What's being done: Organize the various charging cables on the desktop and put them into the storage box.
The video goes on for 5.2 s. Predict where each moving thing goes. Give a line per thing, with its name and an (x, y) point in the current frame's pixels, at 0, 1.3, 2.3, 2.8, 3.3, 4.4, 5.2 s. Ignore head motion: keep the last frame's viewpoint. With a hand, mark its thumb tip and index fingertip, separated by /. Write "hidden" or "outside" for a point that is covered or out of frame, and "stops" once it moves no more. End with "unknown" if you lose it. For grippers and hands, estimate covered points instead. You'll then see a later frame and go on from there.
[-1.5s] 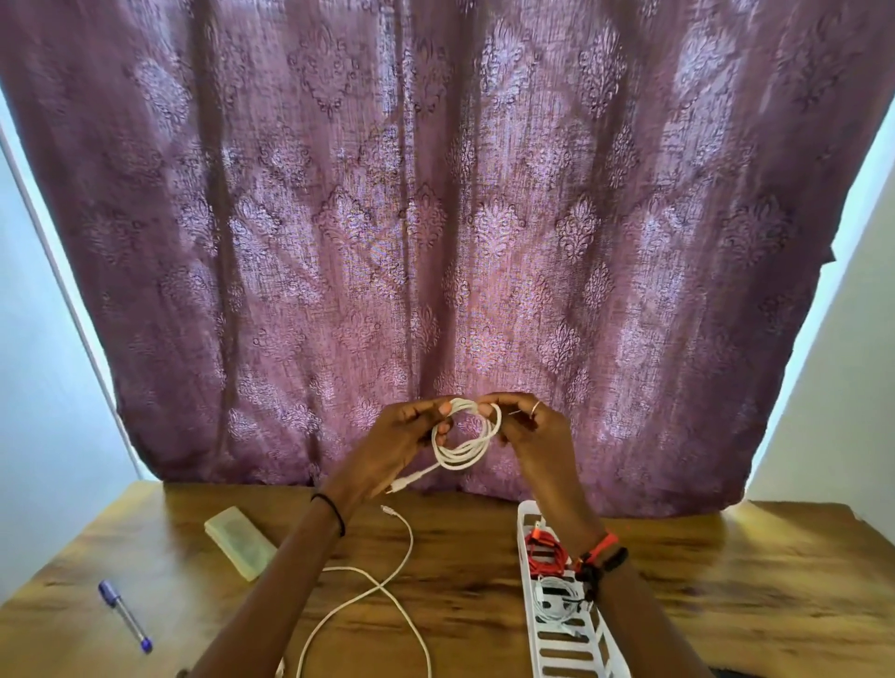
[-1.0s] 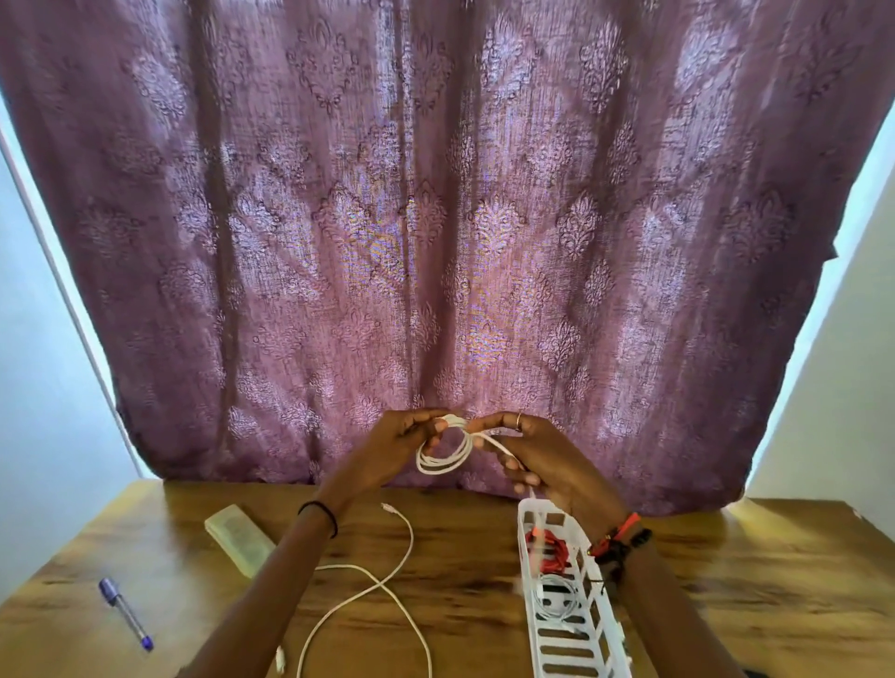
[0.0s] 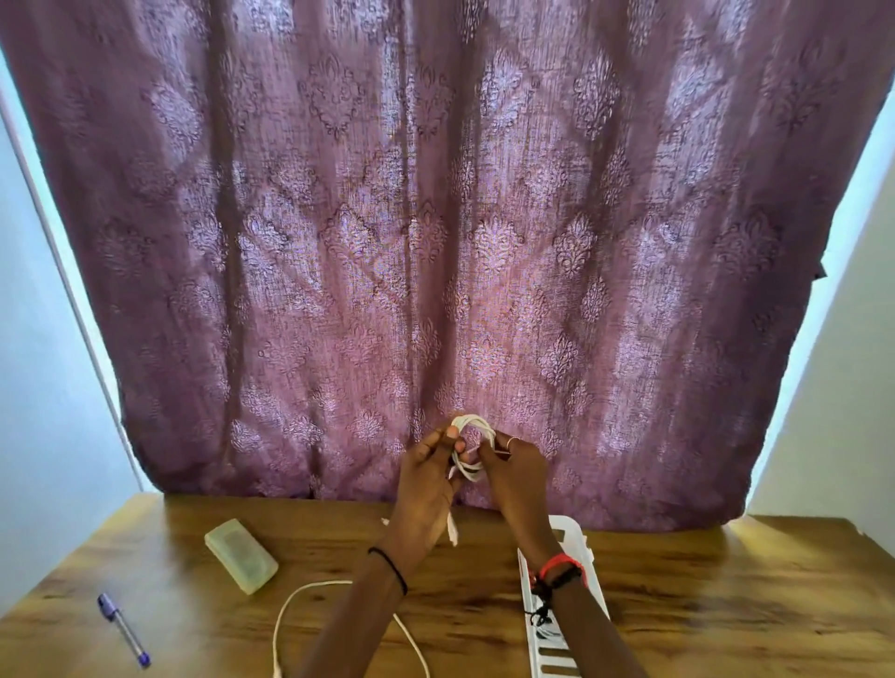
white charging cable: (471, 447) (473, 466) (472, 471) (485, 477) (482, 495) (499, 510) (491, 505)
left hand: (456, 434)/(467, 427) (456, 459)/(459, 456) (462, 469)/(463, 457) (479, 491)/(485, 484) (472, 505)/(485, 504) (486, 532)/(494, 522) (503, 538)/(507, 514)
right hand: (482, 439)/(476, 446) (481, 487)/(493, 442) (513, 474)/(511, 467) (502, 480)/(494, 489) (498, 499)/(495, 500) (487, 515)/(492, 504) (508, 499)/(510, 503)

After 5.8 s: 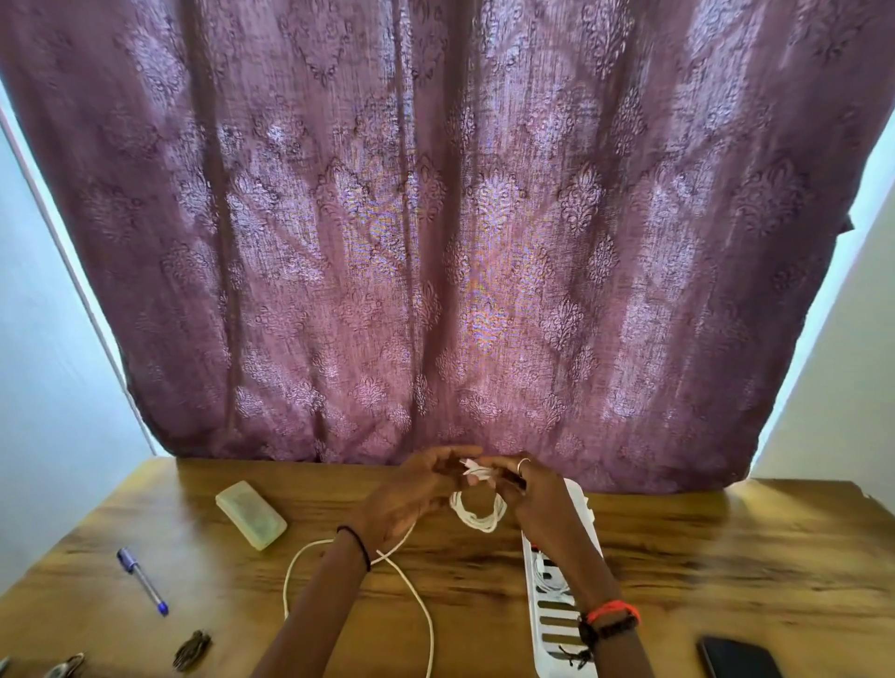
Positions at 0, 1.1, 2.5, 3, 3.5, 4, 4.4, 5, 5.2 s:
white charging cable: (478, 499) (482, 469) (561, 584) (560, 594) stops
cream charging cable: (385, 558) (385, 558) (385, 558) (385, 558) (385, 558) (385, 558) (385, 558) (222, 614) (194, 604)
left hand: (478, 484)/(485, 455) (470, 470)/(468, 456) (535, 567)/(537, 553) (534, 567)/(534, 550) (533, 568)/(531, 554) (431, 593)/(441, 587) (304, 639)/(301, 625) (351, 562)/(327, 554) (371, 553)/(354, 535)
right hand: (491, 476)/(479, 464) (509, 470)/(529, 460) (583, 542)/(578, 537) (573, 551)/(565, 549) (579, 526)/(574, 537) (504, 523)/(492, 528) (416, 595)/(419, 602) (397, 511)/(391, 526) (413, 471)/(407, 485)

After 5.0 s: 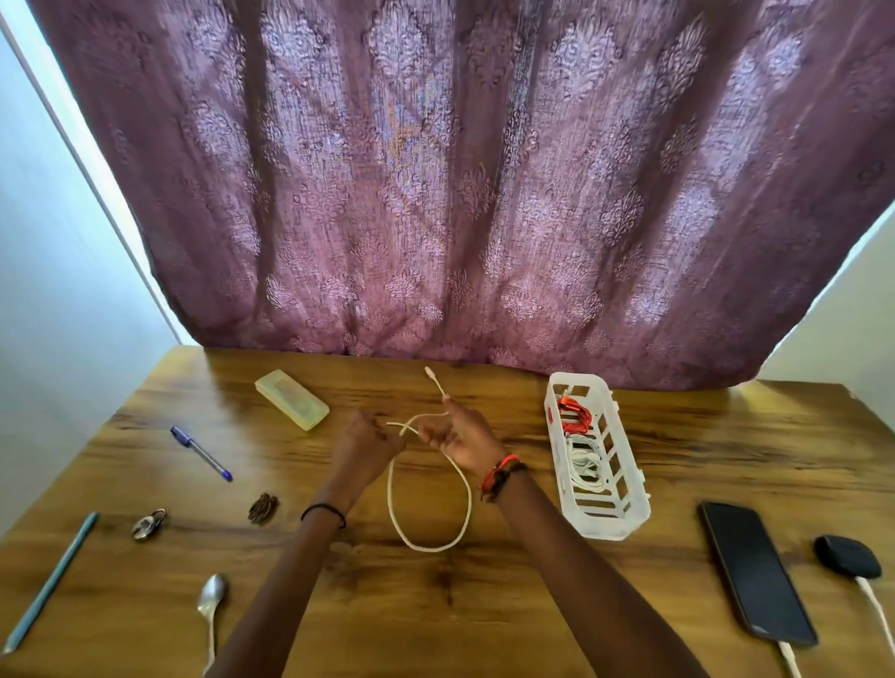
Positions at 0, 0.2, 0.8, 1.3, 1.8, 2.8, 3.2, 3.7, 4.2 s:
cream charging cable: (424, 461) (417, 454) (475, 426) (452, 405) (479, 395) (548, 402) (584, 420) (579, 332) (516, 304)
left hand: (407, 439)/(383, 432) (426, 432)/(412, 416) (441, 280)/(446, 284) (484, 256)/(507, 269) (469, 226)/(499, 226) (525, 274)/(531, 292) (526, 283)/(531, 306) (517, 246)/(542, 246) (483, 224)/(492, 208)
right hand: (441, 398)/(435, 411) (458, 363)/(455, 375) (503, 292)/(490, 298) (505, 271)/(487, 259) (509, 303)/(510, 295) (533, 281)/(528, 266) (532, 287)/(529, 273) (543, 264)/(534, 255) (503, 317)/(497, 303)

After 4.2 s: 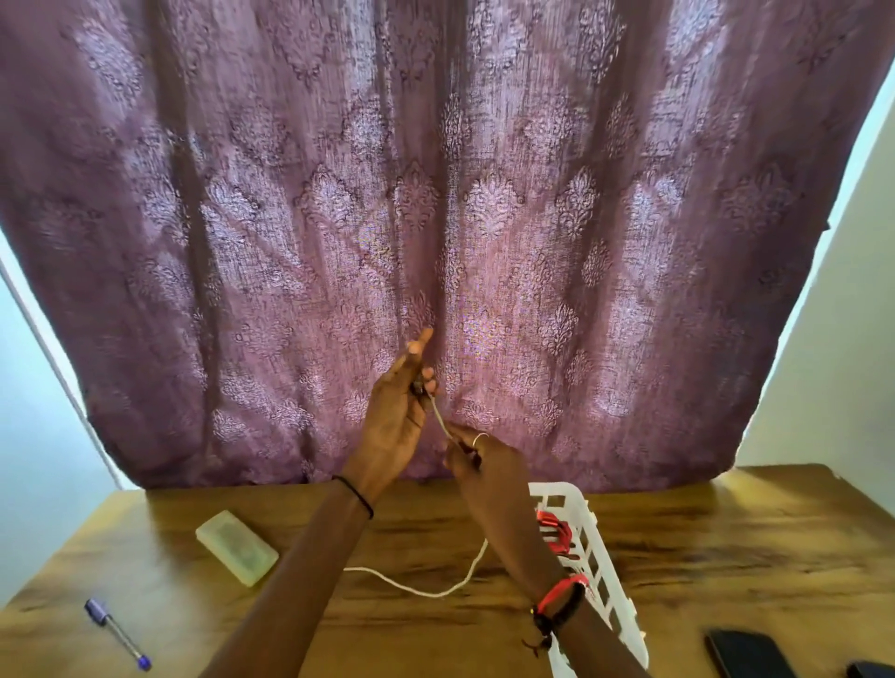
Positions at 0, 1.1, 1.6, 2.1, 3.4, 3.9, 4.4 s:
cream charging cable: (449, 435) (427, 398) (423, 354) (427, 347) (453, 361) (432, 341) (414, 336)
left hand: (417, 351)/(427, 333) (414, 384)/(438, 392) (399, 331)/(424, 313) (433, 322)/(447, 333) (436, 334)/(471, 331) (414, 310)/(440, 298) (418, 325)/(435, 340)
right hand: (446, 443)/(441, 426) (444, 375)/(430, 370) (448, 376)/(439, 363) (426, 394)/(424, 387) (474, 335)/(470, 329) (456, 375)/(454, 372) (440, 429)/(436, 429)

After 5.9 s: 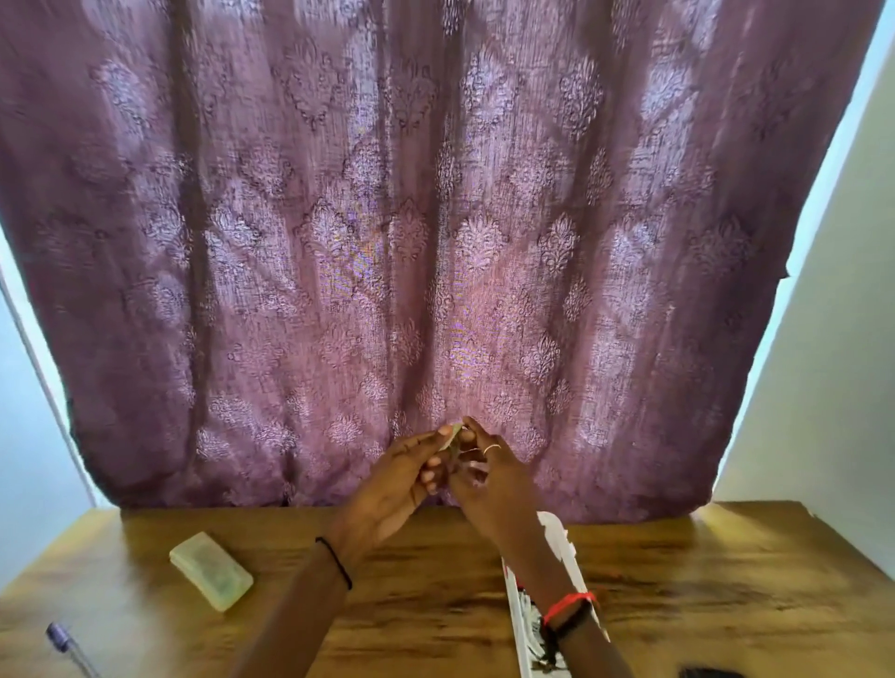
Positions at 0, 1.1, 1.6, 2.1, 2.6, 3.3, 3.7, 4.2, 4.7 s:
cream charging cable: (453, 445) (444, 518) (442, 515) (442, 506) (433, 502) (466, 498) (477, 507) (470, 505) (457, 504)
left hand: (452, 432)/(474, 437) (439, 481)/(453, 497) (439, 473)/(446, 491) (423, 466)/(427, 486) (419, 466)/(434, 477) (448, 472)/(465, 478) (463, 488)/(480, 491) (460, 496)/(477, 491) (446, 499)/(461, 500)
right hand: (452, 465)/(459, 417) (461, 513)/(474, 476) (446, 503)/(442, 485) (470, 509)/(456, 487) (474, 497)/(470, 485) (474, 487)/(492, 480) (485, 490)/(494, 487) (486, 489)/(492, 483) (481, 508)/(479, 496)

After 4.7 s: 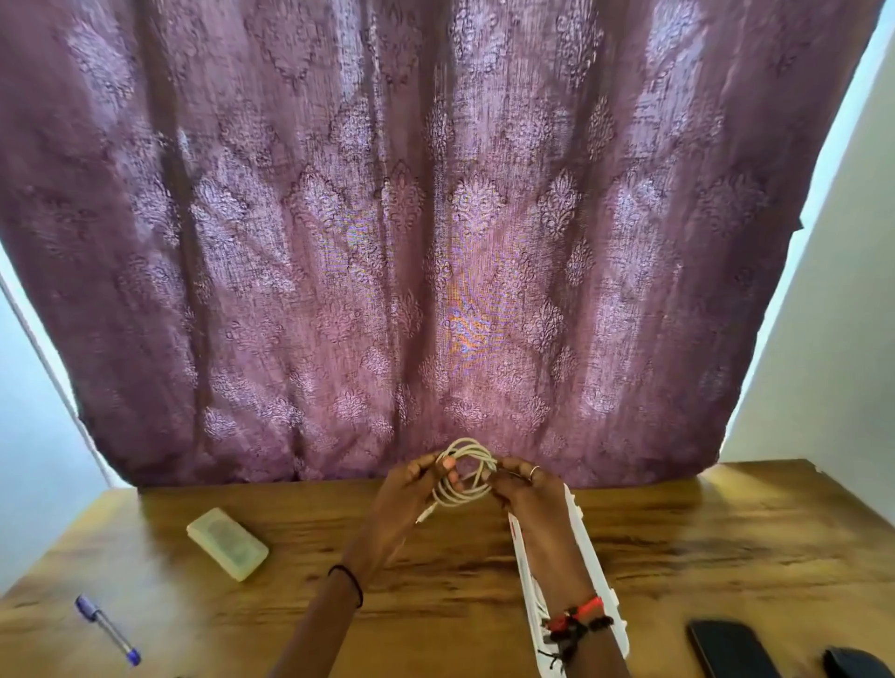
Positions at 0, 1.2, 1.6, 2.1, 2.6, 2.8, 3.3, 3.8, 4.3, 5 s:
cream charging cable: (463, 472) (464, 476) (471, 471) (465, 468) (480, 475) (482, 478) (484, 472) (459, 465) (475, 458) (484, 475)
left hand: (452, 468)/(466, 468) (446, 461)/(462, 461) (442, 464)/(453, 456) (440, 457)/(453, 448) (459, 468)/(474, 478) (464, 474)/(478, 482) (468, 471)/(484, 473) (444, 464)/(456, 453) (456, 467)/(467, 456) (474, 479)/(490, 472)
right hand: (487, 475)/(484, 464) (475, 487)/(477, 456) (468, 467)/(497, 458) (494, 477)/(490, 473) (503, 486)/(498, 470) (508, 487)/(503, 472) (512, 474)/(506, 472) (494, 463)/(494, 462) (510, 463)/(511, 465) (493, 461)/(506, 465)

